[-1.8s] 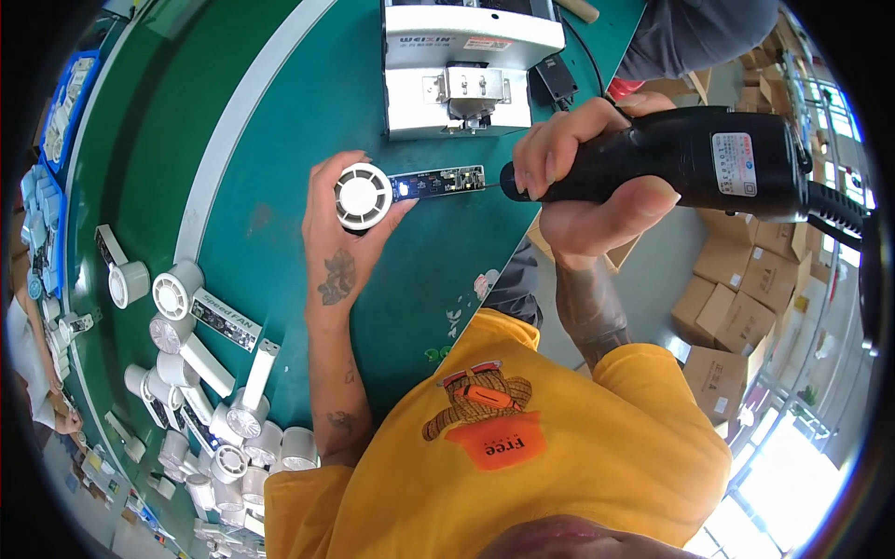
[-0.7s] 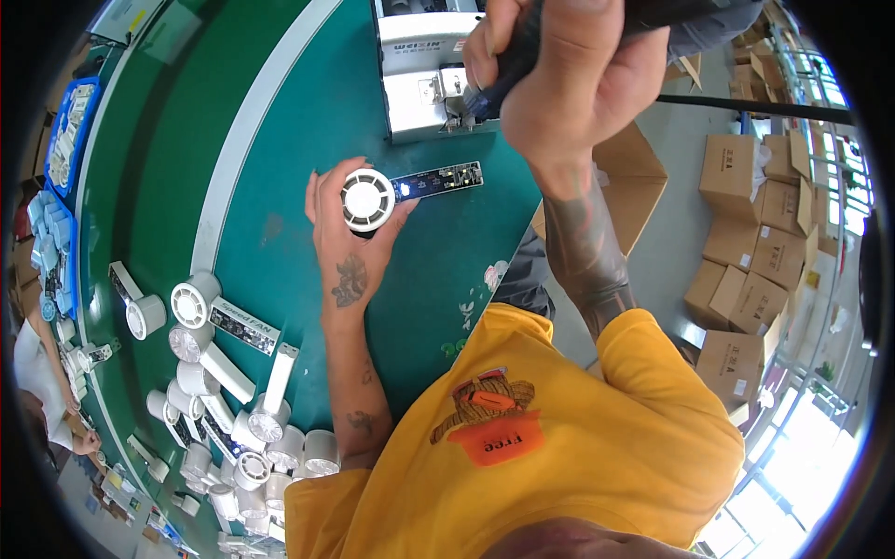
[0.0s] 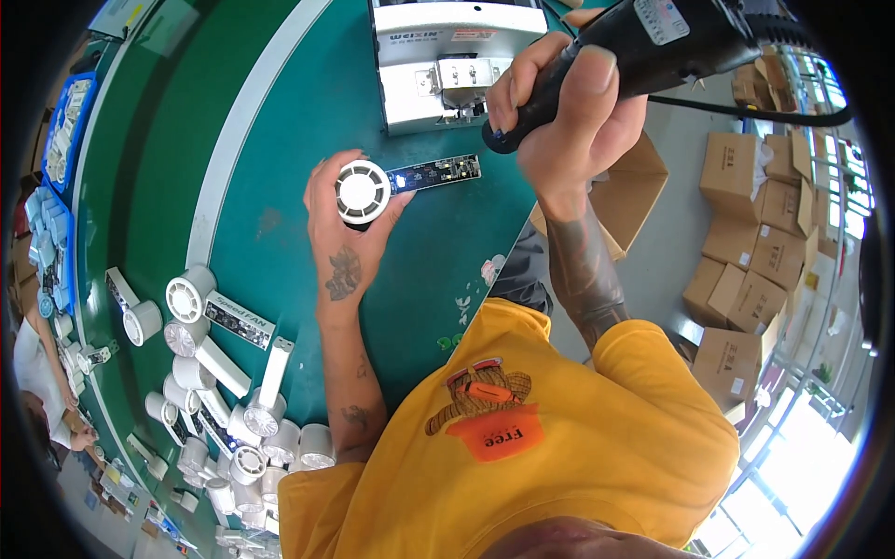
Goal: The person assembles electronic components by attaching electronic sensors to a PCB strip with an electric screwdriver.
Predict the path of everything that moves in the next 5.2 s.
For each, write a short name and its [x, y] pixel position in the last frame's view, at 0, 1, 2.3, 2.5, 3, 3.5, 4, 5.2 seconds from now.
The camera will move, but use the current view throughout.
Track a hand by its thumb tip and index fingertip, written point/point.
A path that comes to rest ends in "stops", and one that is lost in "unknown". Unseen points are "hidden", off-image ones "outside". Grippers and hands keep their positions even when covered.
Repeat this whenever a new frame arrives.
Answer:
black electric screwdriver: [622, 59] [522, 47] [586, 65] [534, 52] [561, 62] outside [536, 57] [604, 119]
white handheld fan with circuit board: [397, 183] [447, 176] [441, 179] [449, 179] [449, 181] [462, 183] [449, 185] [432, 206]
left hand: [408, 199]/[358, 156] [452, 190]/[409, 139] [451, 190]/[410, 140] [453, 188]/[411, 136] [452, 187]/[410, 134] [451, 189]/[409, 137] [455, 189]/[410, 136] [408, 226]/[407, 168]
right hand: [606, 62]/[566, 20] [486, 1]/outside [498, 103]/[491, 53] [488, 64]/[477, 20] [458, 101]/[482, 35] outside [473, 34]/[499, 21] [514, 185]/[520, 60]

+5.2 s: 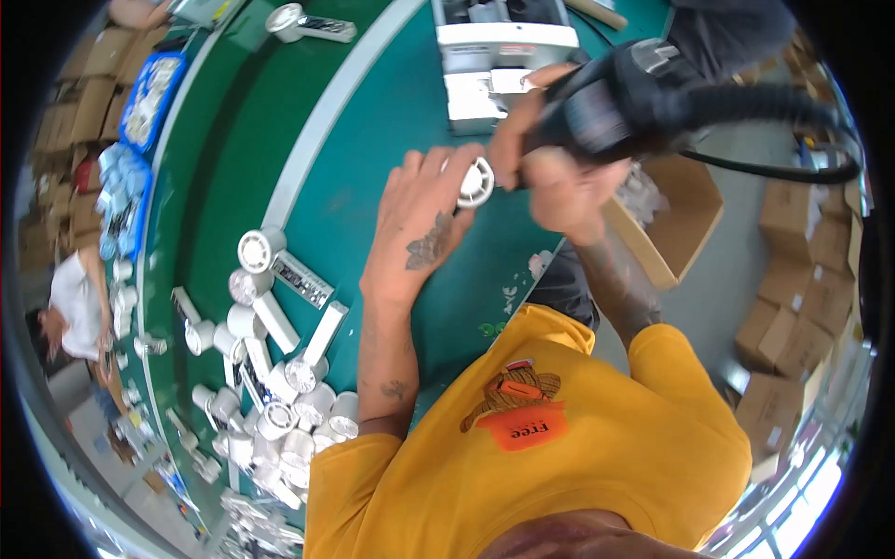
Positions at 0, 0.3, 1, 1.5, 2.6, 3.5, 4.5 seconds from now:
black electric screwdriver: [608, 109] [606, 141] [658, 61] [570, 61] [560, 53] [546, 73] [586, 57]
white handheld fan with circuit board: [478, 180] [267, 147] [205, 168] stops
white handheld fan with circuit board: [308, 24] [308, 24] [372, 144] [452, 172] [451, 170] hidden [471, 174]
left hand: [465, 215]/[467, 164] [297, 172]/[250, 174] [356, 166]/[324, 136] [441, 186]/[416, 158] [439, 187]/[419, 154] unknown
right hand: [535, 158]/[545, 69] [651, 117]/[602, 101] [693, 52]/[609, 10] [568, 42]/[546, 34] [572, 4]/outside [566, 26]/[547, 34] [609, 8]/outside

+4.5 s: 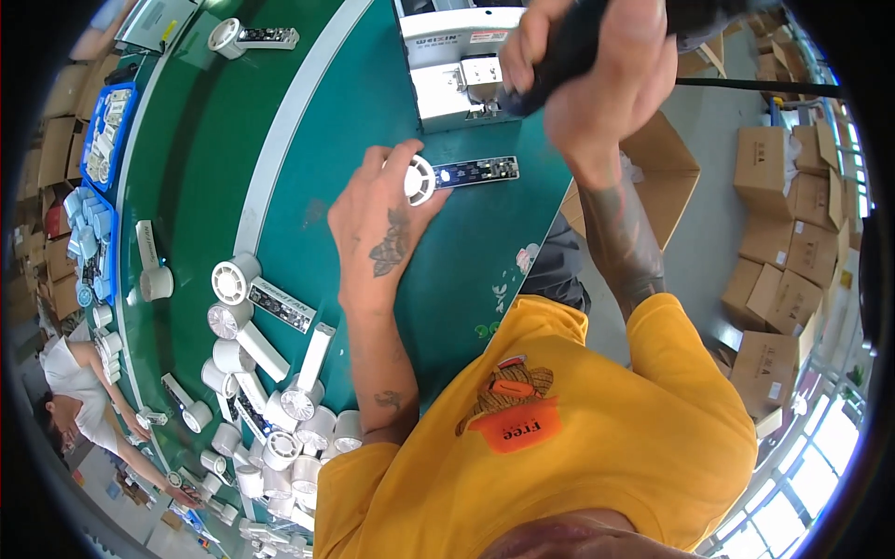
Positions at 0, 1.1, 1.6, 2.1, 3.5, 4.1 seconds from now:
black electric screwdriver: [587, 39] [530, 58] [519, 30] [516, 59] [645, 115] [573, 39]
white handheld fan with circuit board: [453, 175] [465, 173] [489, 178] [472, 185] [125, 255] [125, 255]
white handheld fan with circuit board: [249, 38] [249, 38] [249, 38] [249, 38] [235, 106] [478, 175]
left hand: [434, 191]/[414, 148] [454, 187]/[436, 137] [454, 183]/[428, 135] [459, 184]/[433, 137] [217, 143]/[206, 107] [452, 192]/[439, 159]
right hand: outside [457, 79]/[476, 27] outside [484, 26]/[475, 36] [650, 154]/[580, 92] [539, 11]/outside

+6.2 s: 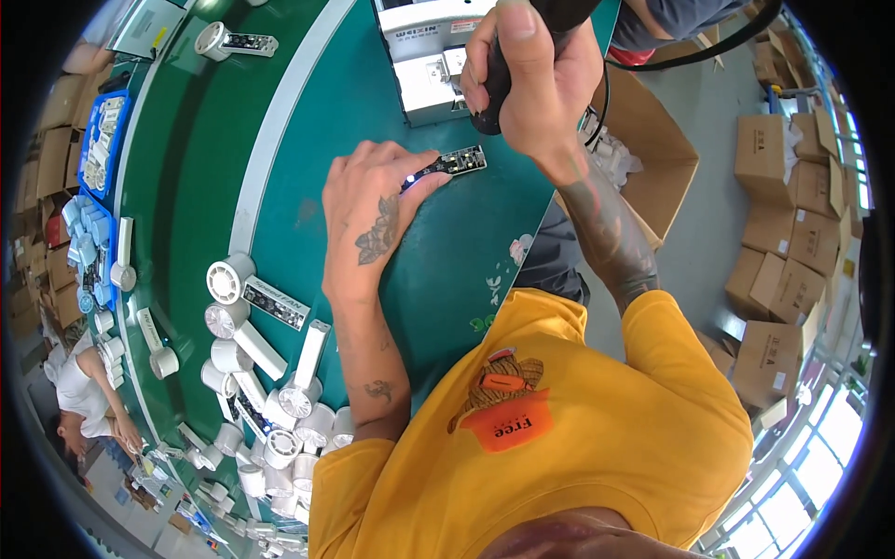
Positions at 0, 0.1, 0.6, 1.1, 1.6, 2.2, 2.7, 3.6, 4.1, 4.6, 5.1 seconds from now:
black electric screwdriver: [520, 45] [538, 33] [557, 14] [436, 50] [463, 49] [477, 44] [489, 40] [565, 52] [577, 68] [484, 37] [509, 45]
white handheld fan with circuit board: [431, 169] [431, 169] [450, 172] [437, 169] [438, 169] [449, 163] [445, 163] [442, 166] [441, 166] [451, 167] [463, 168]
left hand: [442, 179]/[431, 159] [443, 179]/[433, 159] [448, 186]/[443, 162] [419, 201]/[399, 143] [416, 208]/[394, 146] [430, 203]/[409, 142] [422, 202]/[402, 142] [426, 203]/[407, 141] [425, 201]/[407, 144] [439, 185]/[439, 148] [439, 184]/[439, 147]
right hand: [500, 7]/[503, 13] [505, 20]/[506, 21] outside outside outside [728, 21]/outside outside [452, 89]/[474, 30] [539, 115]/[480, 26] [633, 128]/[445, 13] [647, 8]/outside

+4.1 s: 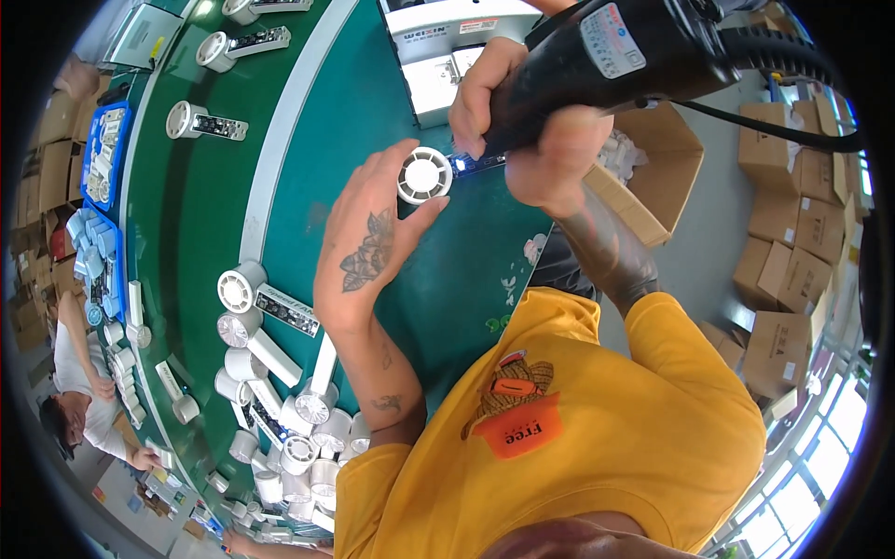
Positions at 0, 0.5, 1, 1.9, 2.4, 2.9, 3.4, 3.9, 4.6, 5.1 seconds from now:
black electric screwdriver: [594, 70] [503, 40] [525, 47] [535, 51] [641, 150] [599, 74] [631, 98] [612, 42] [523, 58] [525, 62]
white handheld fan with circuit board: [453, 168] [465, 165] [479, 163] [480, 162] [475, 159] [473, 160] [475, 161] [492, 162] [478, 166] [468, 168]
left hand: [439, 203]/[418, 146] [452, 187]/[450, 150] [451, 185]/[450, 148] [454, 186]/[448, 156] [458, 176]/[446, 155] [457, 175]/[445, 145] [463, 178]/[446, 136] [476, 176]/[454, 131] [476, 176]/[455, 122] [471, 175]/[452, 129]
right hand: [559, 119]/[494, 27] [655, 135]/[458, 14] [664, 10]/outside outside [701, 172]/[609, 113] [713, 139]/[587, 16] [725, 135]/[652, 51] [759, 44]/outside [665, 62]/outside [583, 102]/[457, 21]

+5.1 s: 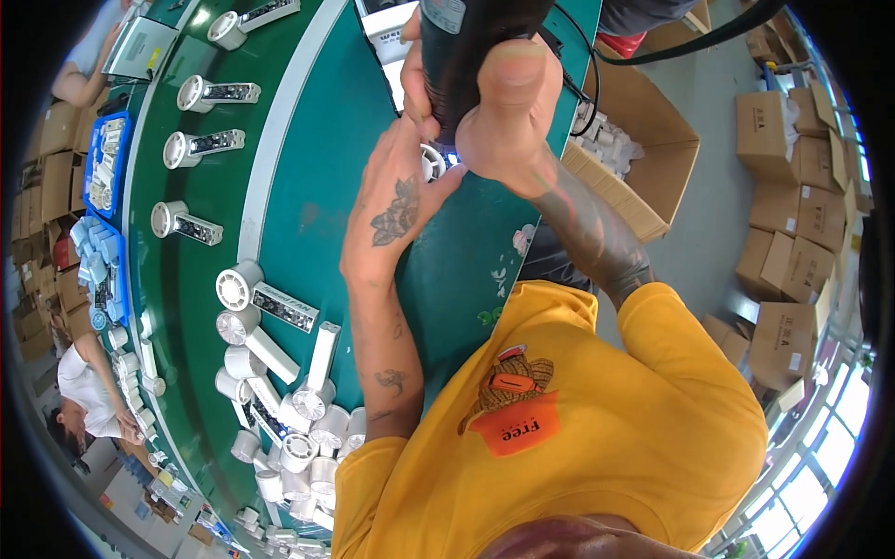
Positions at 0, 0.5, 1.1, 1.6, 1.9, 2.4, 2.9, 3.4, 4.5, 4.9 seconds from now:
black electric screwdriver: [473, 49] [463, 9] [483, 56] [566, 122] [607, 99] [581, 127] [585, 130] [579, 131] [607, 28] [632, 52]
white handheld fan with circuit board: [445, 161] [469, 154] [454, 165] [424, 171] [208, 288] [129, 321] stops
white handheld fan with circuit board: [185, 222] [185, 222] [185, 222] [185, 222] [185, 222] [180, 271] [270, 242] stops
white handheld fan with circuit board: [201, 145] [201, 145] [201, 145] [201, 145] [201, 145] [201, 145] [177, 199] [275, 195] stops
white handheld fan with circuit board: [215, 94] [215, 94] [215, 94] [215, 94] [215, 94] [215, 94] [215, 94] [215, 94] [426, 158] [432, 157]
left hand: [453, 170]/[431, 126] [459, 181]/[437, 119] [439, 200]/[425, 139] [432, 206]/[433, 149] [252, 284]/[217, 290] [175, 240]/[161, 242] [177, 206]/[156, 223] [216, 190]/[187, 182] [444, 188]/[430, 157] [448, 187]/[442, 166]
right hand: [514, 71]/[416, 21] outside [584, 39]/[432, 11] [639, 198]/[471, 87] [707, 112]/[595, 39] [652, 135]/[550, 83] [649, 141]/[544, 84] [648, 153]/[548, 91] [687, 47]/outside [724, 75]/outside

